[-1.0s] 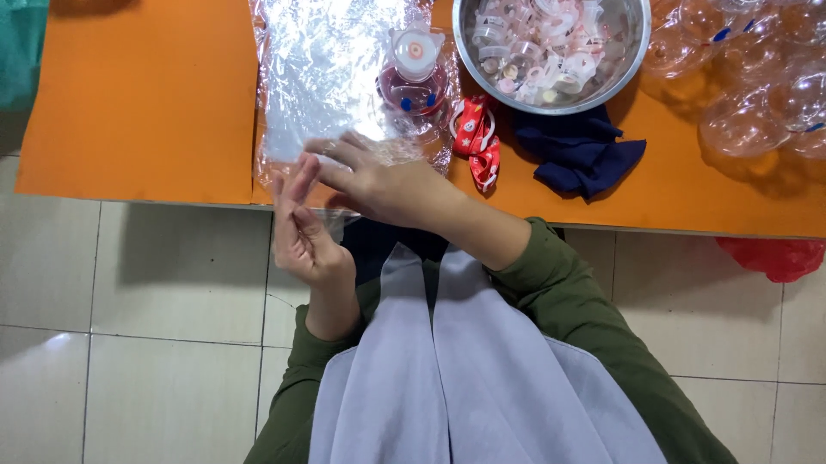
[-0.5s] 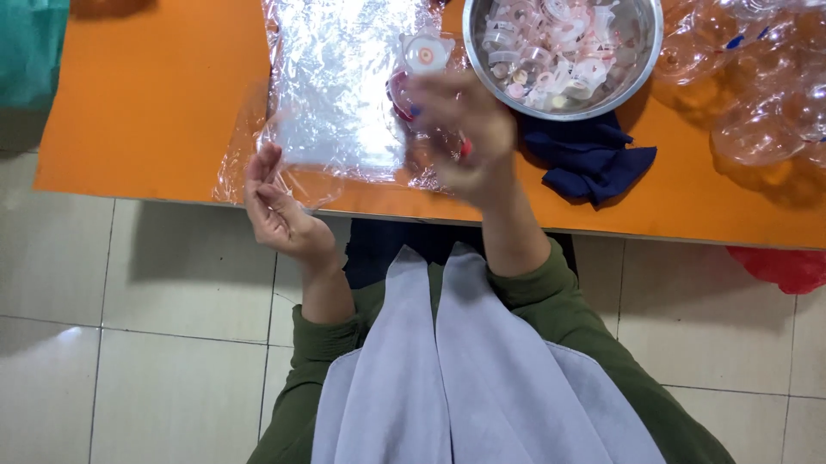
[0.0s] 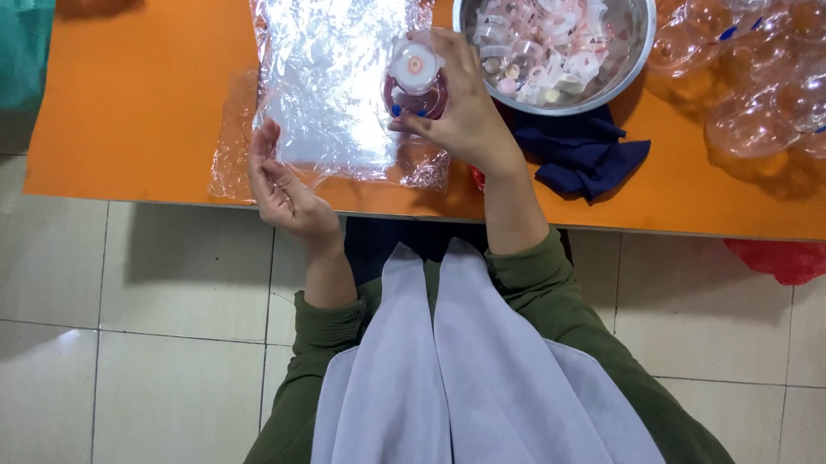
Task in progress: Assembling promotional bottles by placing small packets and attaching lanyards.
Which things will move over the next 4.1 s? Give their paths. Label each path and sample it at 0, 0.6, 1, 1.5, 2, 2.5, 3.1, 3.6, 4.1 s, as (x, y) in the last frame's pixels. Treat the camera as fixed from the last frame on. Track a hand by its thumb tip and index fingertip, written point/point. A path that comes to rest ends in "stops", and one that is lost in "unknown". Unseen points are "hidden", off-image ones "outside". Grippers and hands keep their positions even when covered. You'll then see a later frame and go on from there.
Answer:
clear bear-shaped bottle with dark red contents and white cap: (416, 88) (456, 89) (467, 107) (466, 101) (463, 110) (443, 122) (463, 169) stops
clear plastic bag: (252, 142) (267, 138) (304, 132) (340, 121) (283, 100) (302, 104) (390, 98) (423, 102) (423, 100)
left hand: (268, 166)/(258, 132) (293, 151)/(285, 116) (351, 147)/(344, 110) (395, 158)/(391, 122) (417, 162)/(422, 134) (359, 167)/(341, 129) (360, 158)/(368, 116) (372, 158)/(413, 129) (368, 153)/(390, 106)
right hand: (388, 122)/(413, 39) (453, 124)/(508, 41) (499, 141)/(551, 75) (488, 131)/(541, 74) (507, 123)/(478, 83) (480, 171)/(477, 96) (521, 174)/(465, 105) (521, 185)/(488, 120) (506, 176)/(475, 112)

